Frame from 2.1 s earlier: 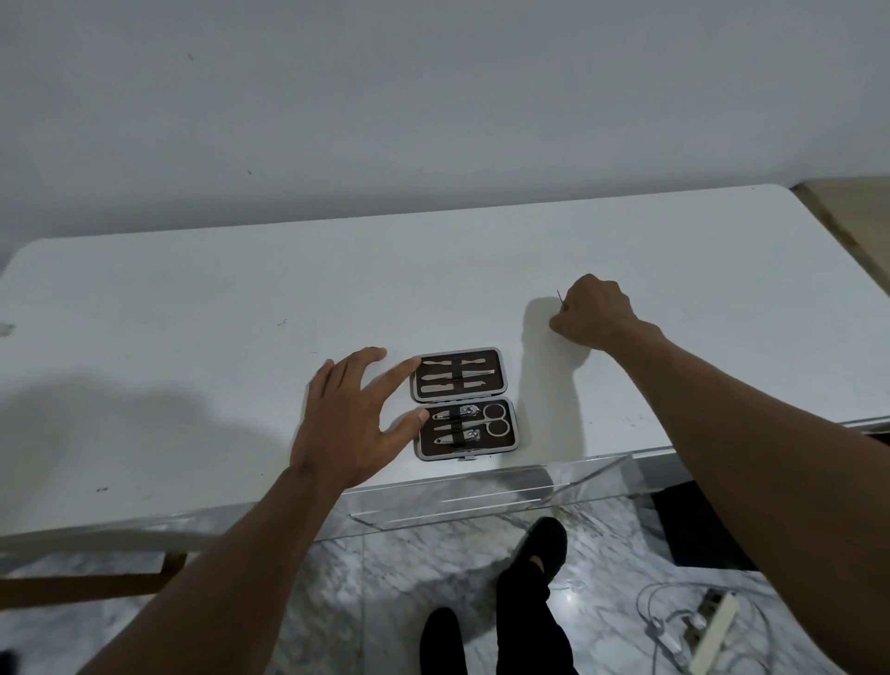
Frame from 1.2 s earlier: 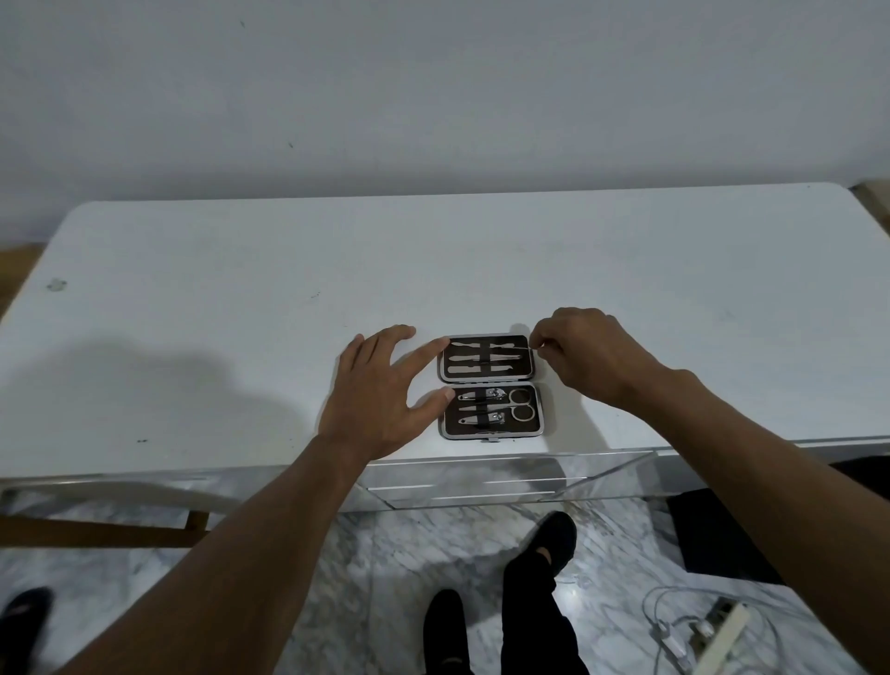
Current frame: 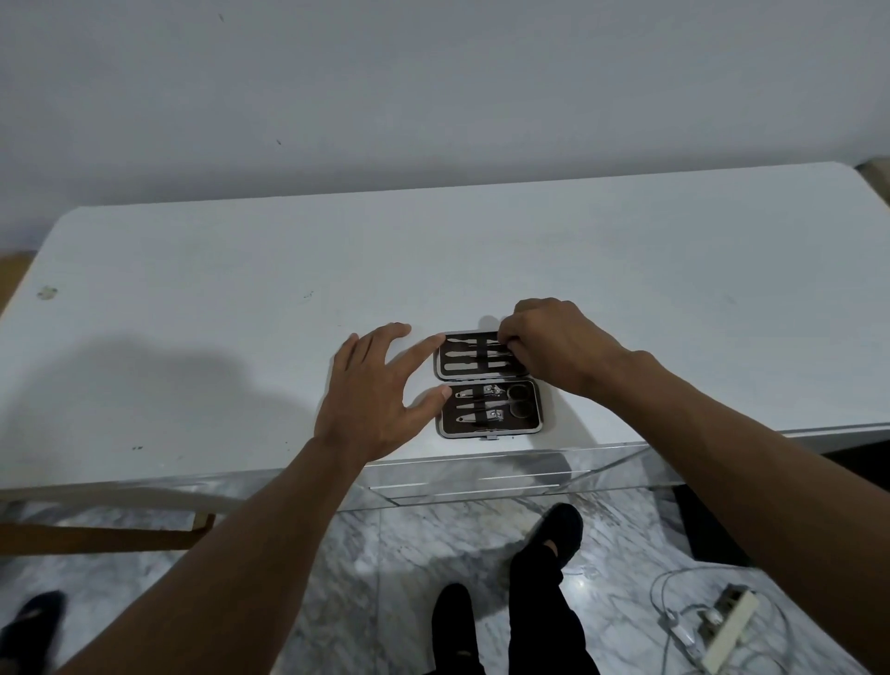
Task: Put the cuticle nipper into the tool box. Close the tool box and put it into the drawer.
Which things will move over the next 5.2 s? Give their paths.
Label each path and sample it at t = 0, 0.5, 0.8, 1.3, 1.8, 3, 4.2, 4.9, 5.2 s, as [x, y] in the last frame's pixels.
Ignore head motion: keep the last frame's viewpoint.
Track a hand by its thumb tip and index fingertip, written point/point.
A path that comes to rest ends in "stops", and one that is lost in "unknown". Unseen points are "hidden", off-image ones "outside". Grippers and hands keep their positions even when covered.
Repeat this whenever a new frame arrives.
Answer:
brown checkered manicure case: [487, 384] [487, 384] [487, 384] [487, 384] [489, 381] [480, 361] [483, 384] stops
left hand: [441, 382]/[432, 331] [442, 381]/[435, 332] [442, 381]/[435, 332] [443, 383]/[436, 333] [450, 377]/[435, 335] [437, 385]/[429, 336] [450, 404]/[432, 369] [455, 404]/[437, 379] [453, 410]/[436, 371]
right hand: [518, 334]/[508, 342] [512, 332]/[492, 335] [509, 330]/[492, 338] [525, 341]/[514, 334] [539, 394]/[532, 374] [529, 371]/[522, 334] [522, 396]/[528, 365] [528, 397]/[525, 371] [528, 405]/[529, 376]

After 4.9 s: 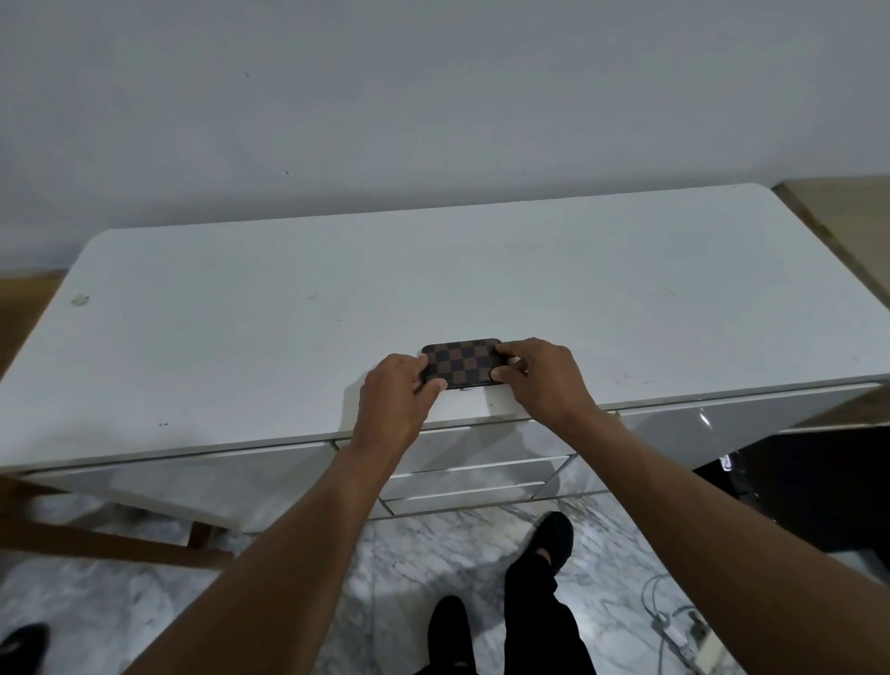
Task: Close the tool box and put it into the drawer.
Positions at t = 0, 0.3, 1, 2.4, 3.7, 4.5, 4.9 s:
brown checkered manicure case: [464, 363] [464, 363] [464, 363] [464, 363] [464, 363] [459, 367] [473, 397]
white cabinet drawer: [473, 445] [473, 445] [473, 445] [492, 536] [486, 561] stops
left hand: [439, 379]/[424, 361] [438, 384]/[423, 354] [455, 499]/[444, 453] outside/[435, 585] [379, 433]/[359, 386] [402, 400]/[381, 364] [402, 398]/[382, 358]
right hand: [500, 369]/[497, 350] [500, 375]/[501, 353] [513, 484]/[518, 432] [520, 633]/[533, 565] [473, 422]/[487, 399] [456, 394]/[468, 356] [466, 429]/[479, 381]

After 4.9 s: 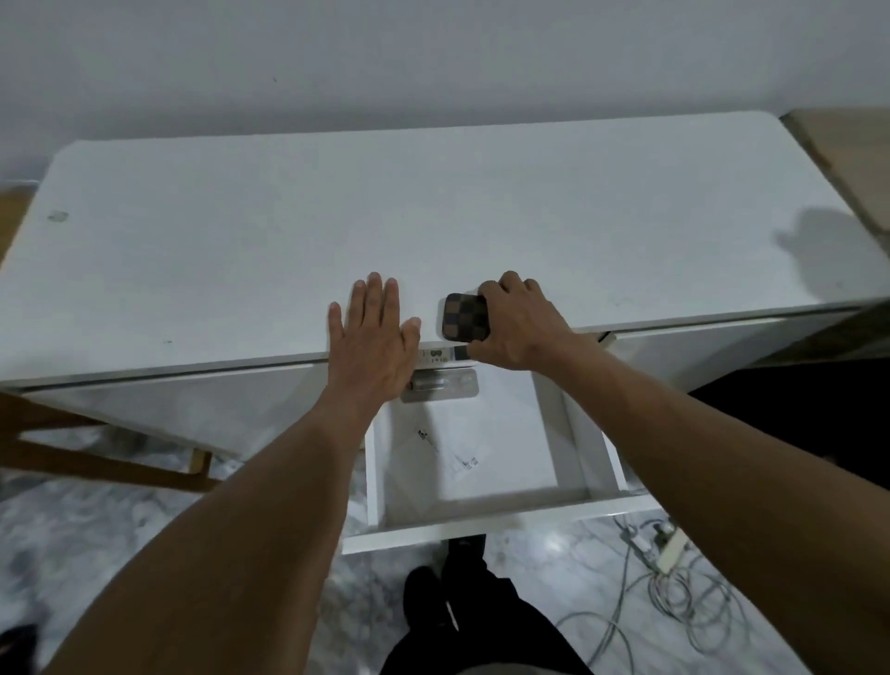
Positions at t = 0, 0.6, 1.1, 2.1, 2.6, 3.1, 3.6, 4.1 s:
brown checkered manicure case: [478, 317] [485, 424] [472, 422] [486, 437] [486, 437] [486, 437] [486, 437] hidden
white cabinet drawer: [494, 466] [494, 466] [494, 466] [494, 466] [498, 475] [488, 424] [479, 391] [475, 369]
left hand: [408, 318]/[387, 279] [407, 320]/[384, 284] [405, 320]/[384, 284] [464, 511]/[441, 457] [485, 598]/[451, 532] [468, 514]/[440, 453] [457, 434]/[432, 379] [455, 400]/[428, 348]
right hand: [472, 346]/[484, 302] [485, 448]/[488, 404] [480, 441]/[476, 391] [521, 498]/[526, 457] [557, 594]/[559, 514] [547, 518]/[540, 436] [525, 440]/[523, 369] [518, 405]/[516, 337]

